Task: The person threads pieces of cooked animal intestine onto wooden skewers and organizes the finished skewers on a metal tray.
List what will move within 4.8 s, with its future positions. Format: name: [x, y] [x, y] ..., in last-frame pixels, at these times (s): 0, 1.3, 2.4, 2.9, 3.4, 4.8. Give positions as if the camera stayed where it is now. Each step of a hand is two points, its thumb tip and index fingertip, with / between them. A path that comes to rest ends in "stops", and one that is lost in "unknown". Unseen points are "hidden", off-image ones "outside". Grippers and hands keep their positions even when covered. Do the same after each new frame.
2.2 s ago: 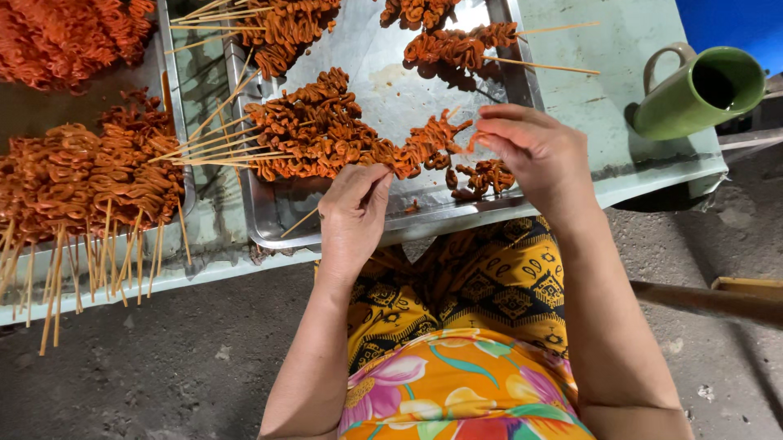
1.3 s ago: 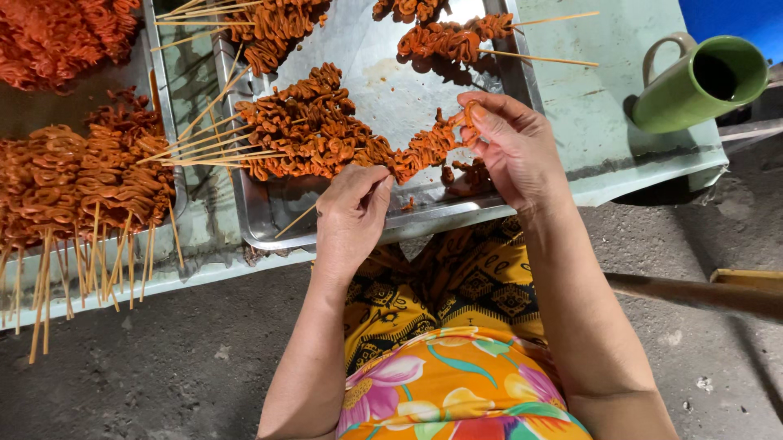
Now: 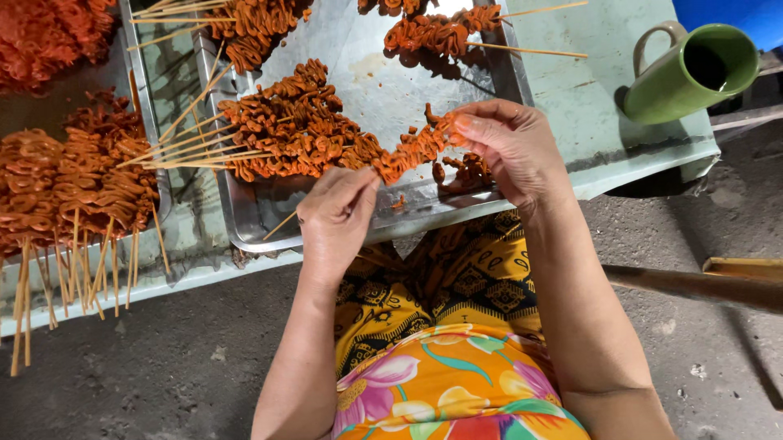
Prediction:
orange intestine piece: [453, 128] [445, 113] hidden hidden hidden hidden
right hand: [465, 122]/[462, 110] [465, 111]/[460, 98] [473, 112]/[472, 81] [465, 113]/[461, 103] [461, 123]/[457, 113] [475, 118]/[472, 105]

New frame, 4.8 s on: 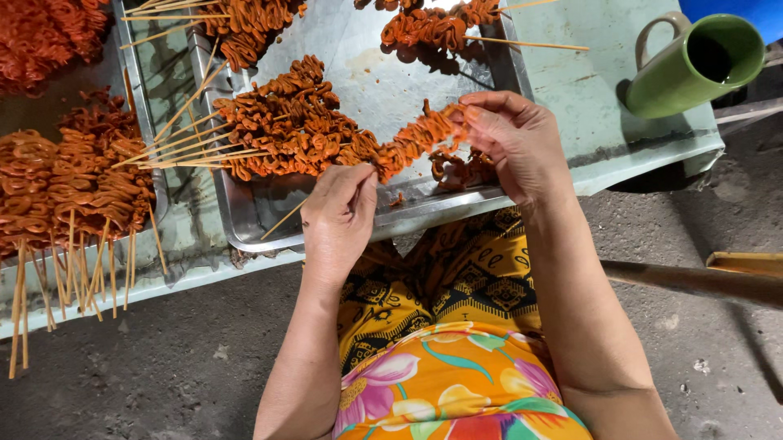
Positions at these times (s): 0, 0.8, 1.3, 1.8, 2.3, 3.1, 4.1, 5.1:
skewer of coiled orange intestine: [404, 145] [400, 145] [399, 147] [385, 131] [382, 128] [399, 149] [402, 144] [405, 145]
orange intestine piece: [456, 121] [446, 134] [444, 141] hidden hidden hidden hidden hidden
curly orange intestine piece: hidden hidden hidden hidden [448, 164] [466, 107] [453, 109] [448, 119]
left hand: [373, 174]/[368, 166] [374, 176]/[369, 166] [376, 177]/[369, 168] [358, 170]/[353, 160] [356, 170]/[352, 161] [372, 175]/[366, 169] [371, 173]/[363, 165] [374, 179]/[369, 168]
right hand: [473, 113]/[470, 99] [449, 128]/[440, 132] [454, 128]/[451, 147] [489, 90]/[475, 60] [452, 178]/[442, 160] [486, 95]/[478, 87] [470, 103]/[468, 95] [458, 115]/[463, 99]

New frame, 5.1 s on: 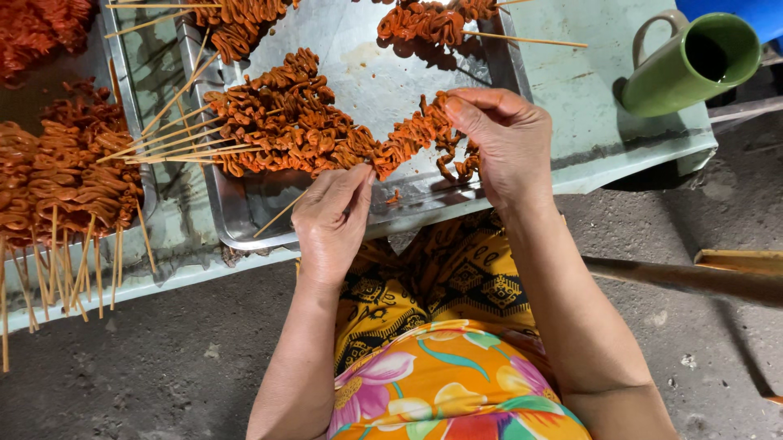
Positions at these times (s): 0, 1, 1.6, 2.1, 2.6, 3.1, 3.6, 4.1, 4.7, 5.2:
skewer of coiled orange intestine: [401, 141] [404, 134] [405, 128] [384, 121] [365, 121] [41, 198] outside hidden hidden hidden
curly orange intestine piece: [445, 115] [446, 92] hidden hidden hidden hidden hidden hidden hidden hidden
left hand: [370, 175]/[365, 164] [368, 170]/[364, 159] [367, 171]/[365, 160] [351, 166]/[348, 157] [328, 171]/[319, 161] [48, 274]/[40, 263] outside [338, 185]/[335, 166] [343, 182]/[339, 167] [179, 34]/outside
right hand: [455, 110]/[460, 95] [442, 105]/[441, 79] [399, 147]/[400, 122] [403, 161]/[408, 125] [406, 171]/[413, 154] [416, 171]/[425, 159] [410, 170]/[418, 152] [395, 173]/[402, 158] [396, 181]/[401, 160] [393, 181]/[397, 159]

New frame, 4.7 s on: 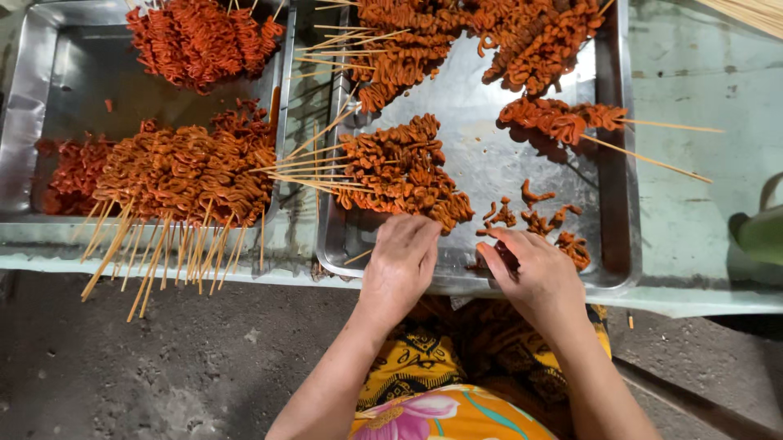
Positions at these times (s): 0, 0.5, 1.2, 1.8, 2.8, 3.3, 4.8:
bunch of intestine skewers: [398, 49] [398, 49] [406, 48] [436, 46] [507, 224] [509, 230] [509, 230]
small intestine skewer: [379, 93] [379, 93] [379, 93] [379, 93] [379, 93] [367, 80] [474, 216]
left hand: [435, 239]/[436, 226] [335, 76]/[351, 33] [348, 54]/[353, 52] [359, 91]/[371, 77] [364, 169]/[373, 164] [321, 116]/[325, 109] [375, 247]/[375, 240]
right hand: [483, 251]/[493, 233] [481, 251]/[490, 231] [480, 249]/[488, 230] [485, 251]/[492, 232] [484, 260]/[482, 229] [487, 261]/[487, 230] [488, 265]/[483, 247]

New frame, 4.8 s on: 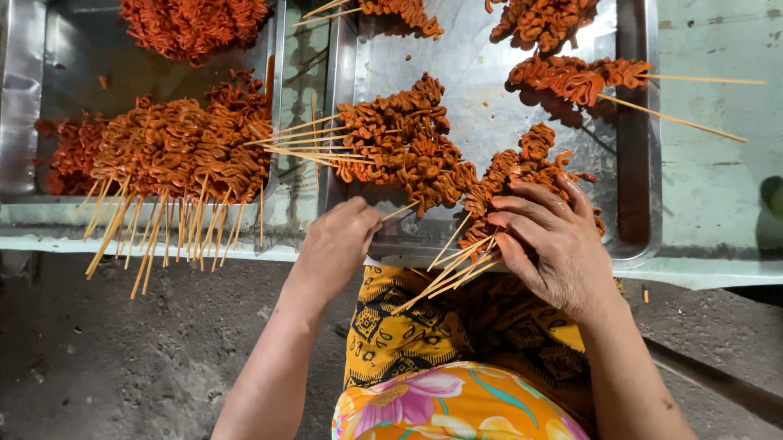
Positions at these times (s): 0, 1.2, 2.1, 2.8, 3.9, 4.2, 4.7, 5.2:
short intestine skewer: [443, 188] [388, 51] hidden hidden hidden hidden hidden hidden
bunch of intestine skewers: [391, 114] [395, 109] [393, 62] stops
wooden skewer: hidden hidden [399, 97] [425, 135] [508, 219] [484, 226] [291, 233] [301, 201]
left hand: [380, 224]/[380, 218] [345, 122]/[340, 102] [352, 80]/[344, 77] [392, 149]/[391, 140] [477, 242]/[490, 228] [423, 263]/[445, 232] [255, 279]/[253, 279] [297, 237]/[292, 230]
right hand: [498, 239]/[493, 221] [504, 239]/[495, 218] [505, 243]/[497, 214] [533, 225]/[530, 195] [526, 223]/[518, 201] [530, 208]/[526, 196] [601, 179]/[592, 144] [584, 177]/[586, 163]

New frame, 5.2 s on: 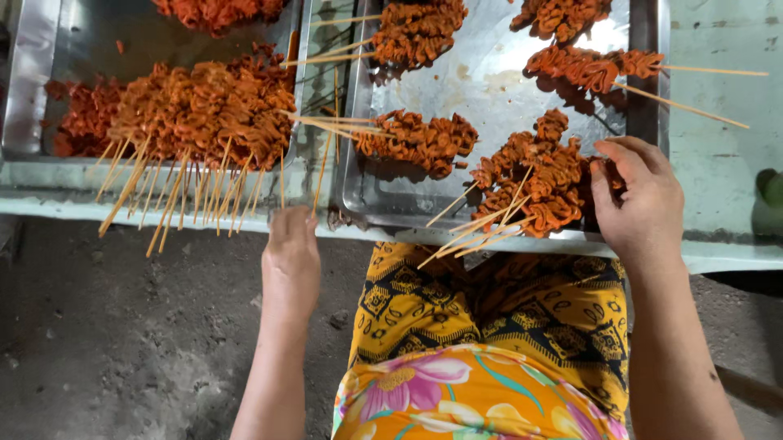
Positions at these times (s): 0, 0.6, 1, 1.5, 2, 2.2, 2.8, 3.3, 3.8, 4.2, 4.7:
wooden skewer: [321, 177] [323, 188] [326, 196] [328, 207] [328, 207] hidden hidden hidden hidden hidden hidden
wooden skewer: [395, 125] [395, 125] [396, 139] [461, 172] [479, 178] [403, 177] [319, 189] [325, 184] [333, 178] [341, 172] [341, 172]
wooden skewer with intestine: hidden hidden hidden [396, 127] [396, 127] [396, 127] [396, 127] [396, 127] [393, 118] [481, 127] [525, 145]
left hand: [311, 217]/[306, 210] [369, 143]/[379, 133] [394, 138]/[390, 137] [480, 166]/[473, 160] [487, 192]/[503, 175] [412, 174]/[418, 164] [299, 240]/[291, 238] [367, 145]/[372, 132] [377, 117]/[369, 113] [442, 135]/[434, 131] [512, 168]/[524, 146]
right hand: [598, 166]/[602, 151] [594, 168]/[598, 156] [595, 169]/[600, 156] [541, 193]/[590, 137] [556, 177]/[548, 162] [589, 150]/[585, 143] [581, 173]/[586, 163] [589, 173]/[595, 162] [585, 176]/[592, 163] [581, 182]/[596, 162] [513, 171]/[513, 130]

